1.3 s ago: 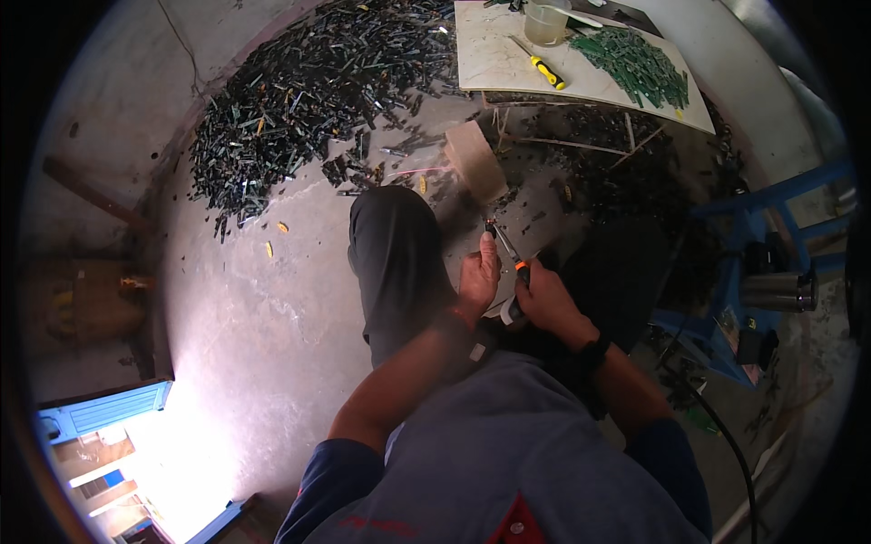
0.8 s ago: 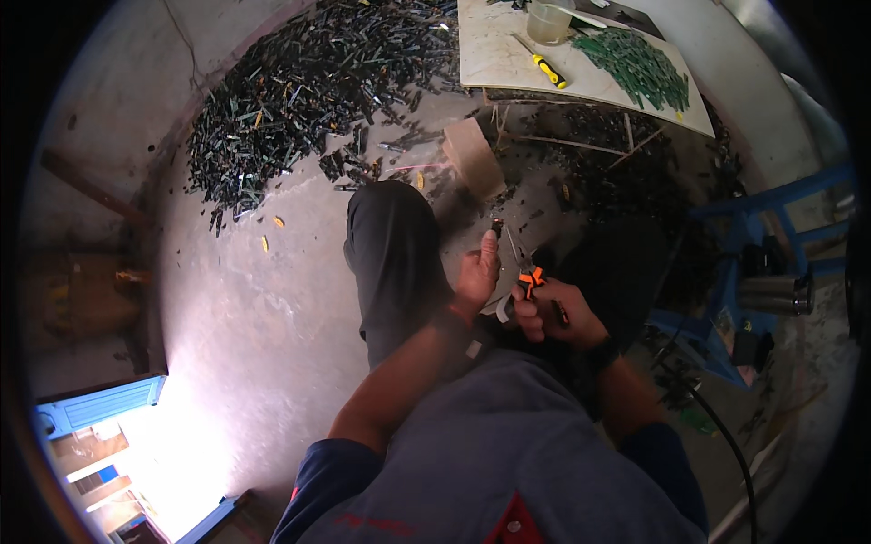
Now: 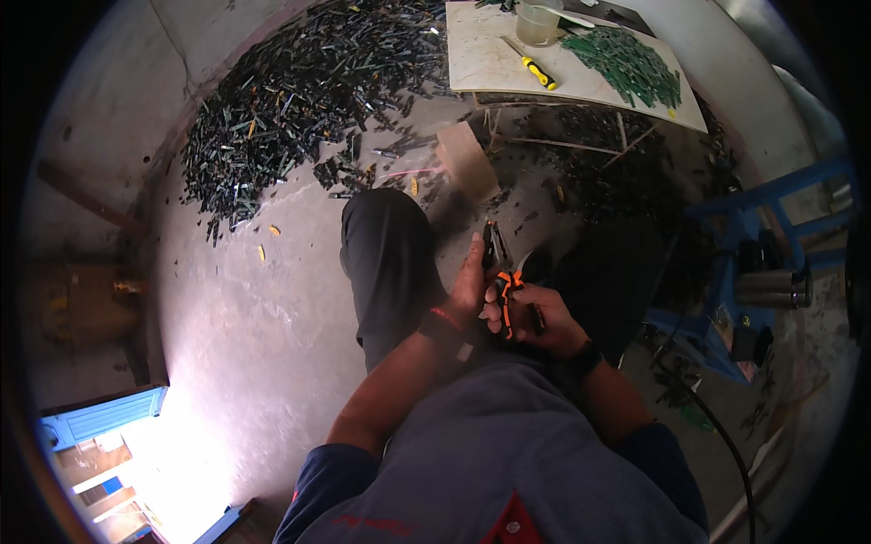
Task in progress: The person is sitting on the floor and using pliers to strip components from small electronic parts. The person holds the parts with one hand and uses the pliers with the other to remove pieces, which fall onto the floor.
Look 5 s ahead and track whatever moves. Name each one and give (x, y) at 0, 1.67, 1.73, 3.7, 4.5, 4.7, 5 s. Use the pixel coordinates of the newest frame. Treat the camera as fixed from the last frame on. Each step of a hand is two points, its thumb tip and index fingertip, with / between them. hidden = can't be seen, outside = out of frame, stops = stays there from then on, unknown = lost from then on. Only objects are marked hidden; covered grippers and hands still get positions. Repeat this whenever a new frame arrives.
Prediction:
right hand: (519, 291)/(491, 296) (517, 280)/(509, 302) (518, 281)/(514, 303) (518, 287)/(497, 305) (513, 277)/(493, 294) (517, 280)/(499, 297) (519, 289)/(514, 311)

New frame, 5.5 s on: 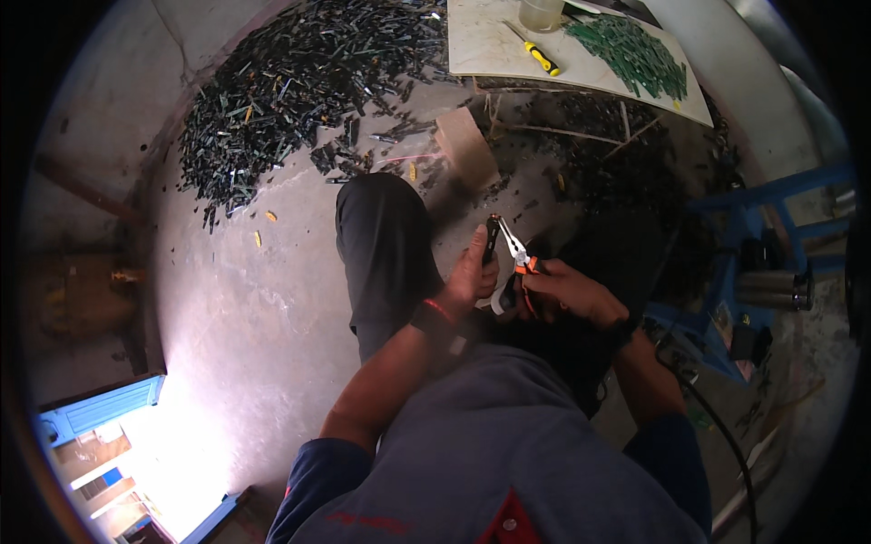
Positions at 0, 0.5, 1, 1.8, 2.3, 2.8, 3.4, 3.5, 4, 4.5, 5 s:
right hand: (526, 278)/(530, 299) (528, 274)/(524, 302) (530, 274)/(527, 305) (536, 261)/(556, 307) (533, 262)/(534, 300) (538, 269)/(535, 305) (538, 272)/(538, 309) (536, 270)/(534, 306) (528, 265)/(518, 292) (526, 264)/(522, 293) (518, 280)/(516, 297)

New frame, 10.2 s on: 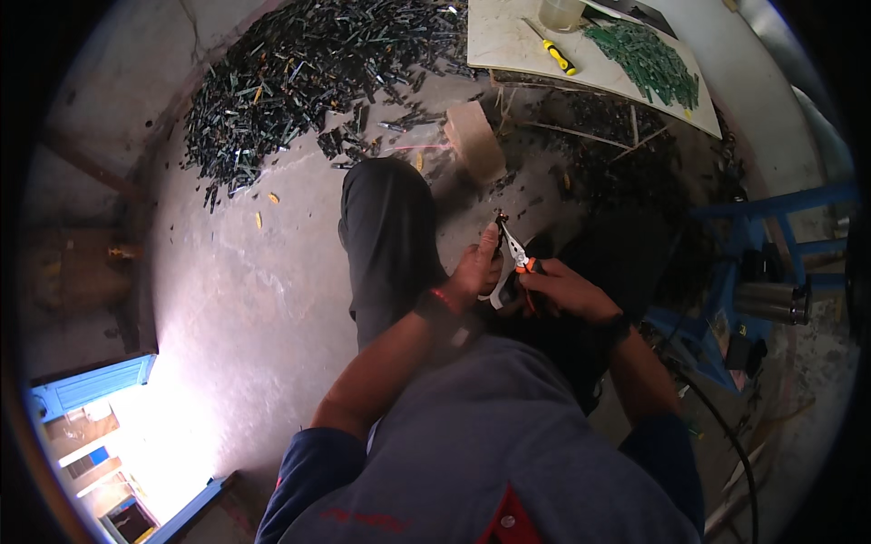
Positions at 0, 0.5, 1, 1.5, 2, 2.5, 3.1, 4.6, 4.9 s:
orange-and-black needle-nose pliers: (524, 262) (523, 259) (525, 259) (525, 262) (526, 260) (516, 254) (509, 252) (515, 248) (516, 245)
small black electronic part: (499, 224) (500, 224) (500, 223) (498, 224) (499, 220) (494, 216) (484, 215) stops
right hand: (525, 279)/(523, 294) (526, 270)/(522, 295) (526, 273)/(518, 286) (524, 278)/(524, 295) (522, 276)/(526, 278) (513, 272)/(525, 269) (509, 272)/(517, 264) (518, 269)/(521, 255) (517, 268)/(525, 249)

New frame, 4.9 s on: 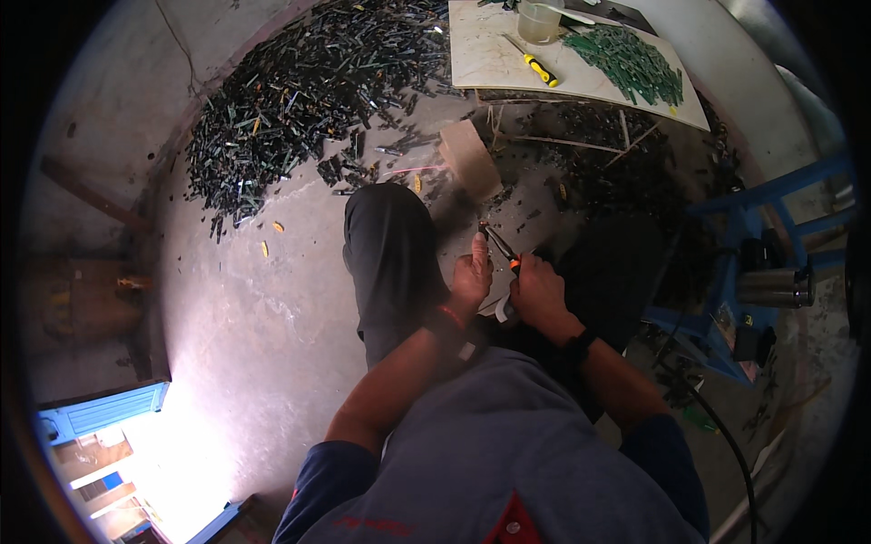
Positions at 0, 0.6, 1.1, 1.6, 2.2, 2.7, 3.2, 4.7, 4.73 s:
small black electronic part: (482, 230) (482, 230) (481, 229) (483, 230) (492, 237) stops
right hand: (518, 281)/(524, 263) (522, 278)/(525, 260) (522, 278)/(524, 262) (508, 290)/(503, 287) (524, 294)/(509, 304) (529, 295)/(510, 301) (529, 282)/(515, 299) stops

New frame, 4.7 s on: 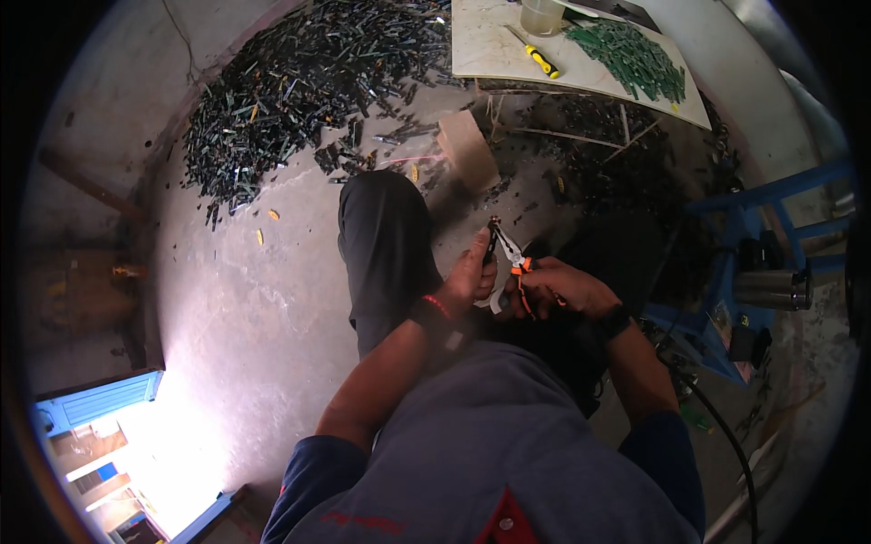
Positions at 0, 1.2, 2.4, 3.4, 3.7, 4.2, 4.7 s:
right hand: (524, 278)/(512, 291) (525, 280)/(516, 293) (516, 268)/(514, 297) (512, 272)/(513, 294) (501, 275)/(507, 290) (504, 274)/(505, 290) (510, 270)/(505, 289)

